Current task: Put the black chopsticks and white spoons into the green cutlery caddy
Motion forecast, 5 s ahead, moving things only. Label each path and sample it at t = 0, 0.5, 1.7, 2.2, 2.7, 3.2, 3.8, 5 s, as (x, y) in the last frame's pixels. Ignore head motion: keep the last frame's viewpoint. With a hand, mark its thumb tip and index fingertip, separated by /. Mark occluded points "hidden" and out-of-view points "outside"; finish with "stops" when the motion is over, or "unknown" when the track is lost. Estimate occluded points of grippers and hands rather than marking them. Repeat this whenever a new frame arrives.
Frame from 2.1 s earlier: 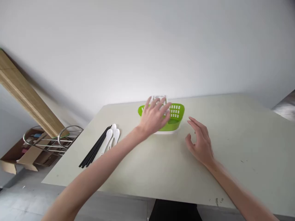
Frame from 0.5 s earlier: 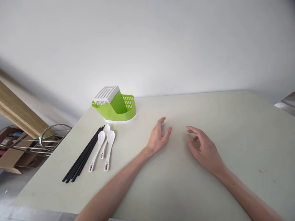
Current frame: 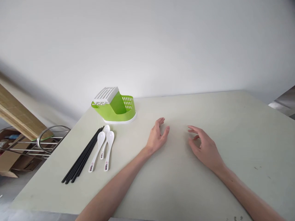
green cutlery caddy: (114, 108) (114, 108) (114, 108) (114, 108) (114, 108) (114, 108) (113, 108) (153, 113)
left hand: (169, 127)/(165, 118) (160, 126)/(159, 120) (157, 125)/(157, 121) (157, 127)/(157, 122) (159, 130)/(158, 121) (138, 120)/(135, 110) (138, 121)/(136, 111) (129, 118)/(128, 116)

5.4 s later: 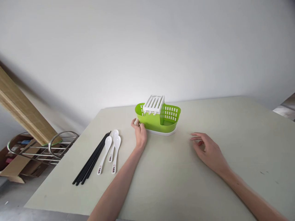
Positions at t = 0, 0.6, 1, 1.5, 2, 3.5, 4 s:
green cutlery caddy: (166, 118) (180, 118) (185, 115) (184, 114) stops
bunch of white spoons: hidden hidden hidden hidden hidden (149, 139) (201, 142)
right hand: (194, 142)/(192, 136) (190, 146)/(185, 136) (191, 145)/(187, 134) (187, 145)/(187, 132) (185, 145)/(185, 133) (192, 141)/(191, 131) (213, 128)/(207, 127)

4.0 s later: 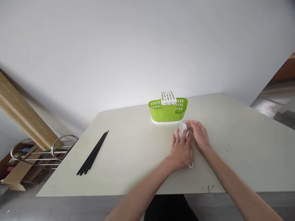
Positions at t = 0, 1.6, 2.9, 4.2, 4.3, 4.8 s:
bunch of white spoons: (183, 134) (189, 141) stops
pair of black chopsticks: (91, 153) (156, 135) (155, 148) (128, 127) (129, 125) (115, 121)
pair of black chopsticks: (94, 153) (159, 132) (158, 148) stops
pair of black chopsticks: (96, 153) (161, 132) (161, 148) stops
left hand: (192, 148)/(191, 134) (165, 150)/(164, 136) (160, 136)/(154, 125) (133, 126)/(133, 127) (133, 124)/(133, 124) (118, 114)/(116, 127)
right hand: (191, 122)/(188, 121) (195, 120)/(197, 118) stops

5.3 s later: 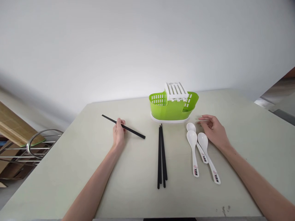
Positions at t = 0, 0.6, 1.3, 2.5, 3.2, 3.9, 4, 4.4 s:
pair of black chopsticks: (124, 126) (149, 128) (158, 132) (162, 131) (130, 76) (162, 84) (162, 84) (165, 88)
left hand: (121, 117)/(124, 126) (144, 123)/(149, 129) (152, 128)/(159, 133) (151, 127)/(156, 135) (123, 75)/(128, 82) (164, 89)/(155, 95) (164, 88)/(155, 94) (158, 87)/(154, 87)
right hand: (202, 122)/(203, 117) (190, 131)/(186, 128) (181, 137)/(178, 136) (182, 135)/(178, 134) (194, 121)/(190, 119) (192, 120)/(190, 114) stops

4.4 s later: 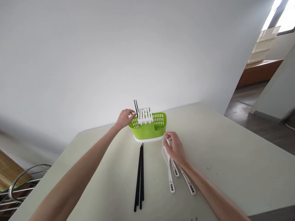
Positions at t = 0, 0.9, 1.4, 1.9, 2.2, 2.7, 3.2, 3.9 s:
pair of black chopsticks: (138, 177) (138, 177) (138, 177) (136, 179) (116, 176) (94, 176) (102, 136) (133, 117)
left hand: (137, 114)/(135, 114) (125, 125)/(127, 124) (141, 158)/(138, 159) (141, 161)/(137, 162) (124, 161)/(123, 161) (107, 168)/(104, 173) (102, 130)/(101, 130) (134, 114)/(132, 113)
right hand: (166, 139)/(164, 135) (170, 140)/(169, 136) (173, 138)/(172, 137) (173, 138)/(173, 137) (172, 138)/(172, 137) (172, 139)/(171, 138) stops

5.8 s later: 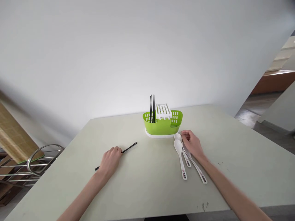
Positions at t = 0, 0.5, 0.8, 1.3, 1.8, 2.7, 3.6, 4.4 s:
pair of black chopsticks: (117, 155) (122, 122) (133, 101) (145, 105) stops
left hand: (119, 155)/(122, 157) (122, 120)/(120, 120) (134, 98)/(131, 99) (146, 106)/(143, 104) (148, 109)/(144, 109) (141, 128)/(140, 133) (145, 132)/(144, 136) (193, 179)/(191, 175)
right hand: (182, 135)/(182, 133) (182, 134)/(181, 133) (182, 133)/(181, 132) (182, 131)/(180, 131) (183, 131)/(181, 131) (184, 131)/(183, 133) (188, 128)/(186, 132) (182, 130)/(180, 133)

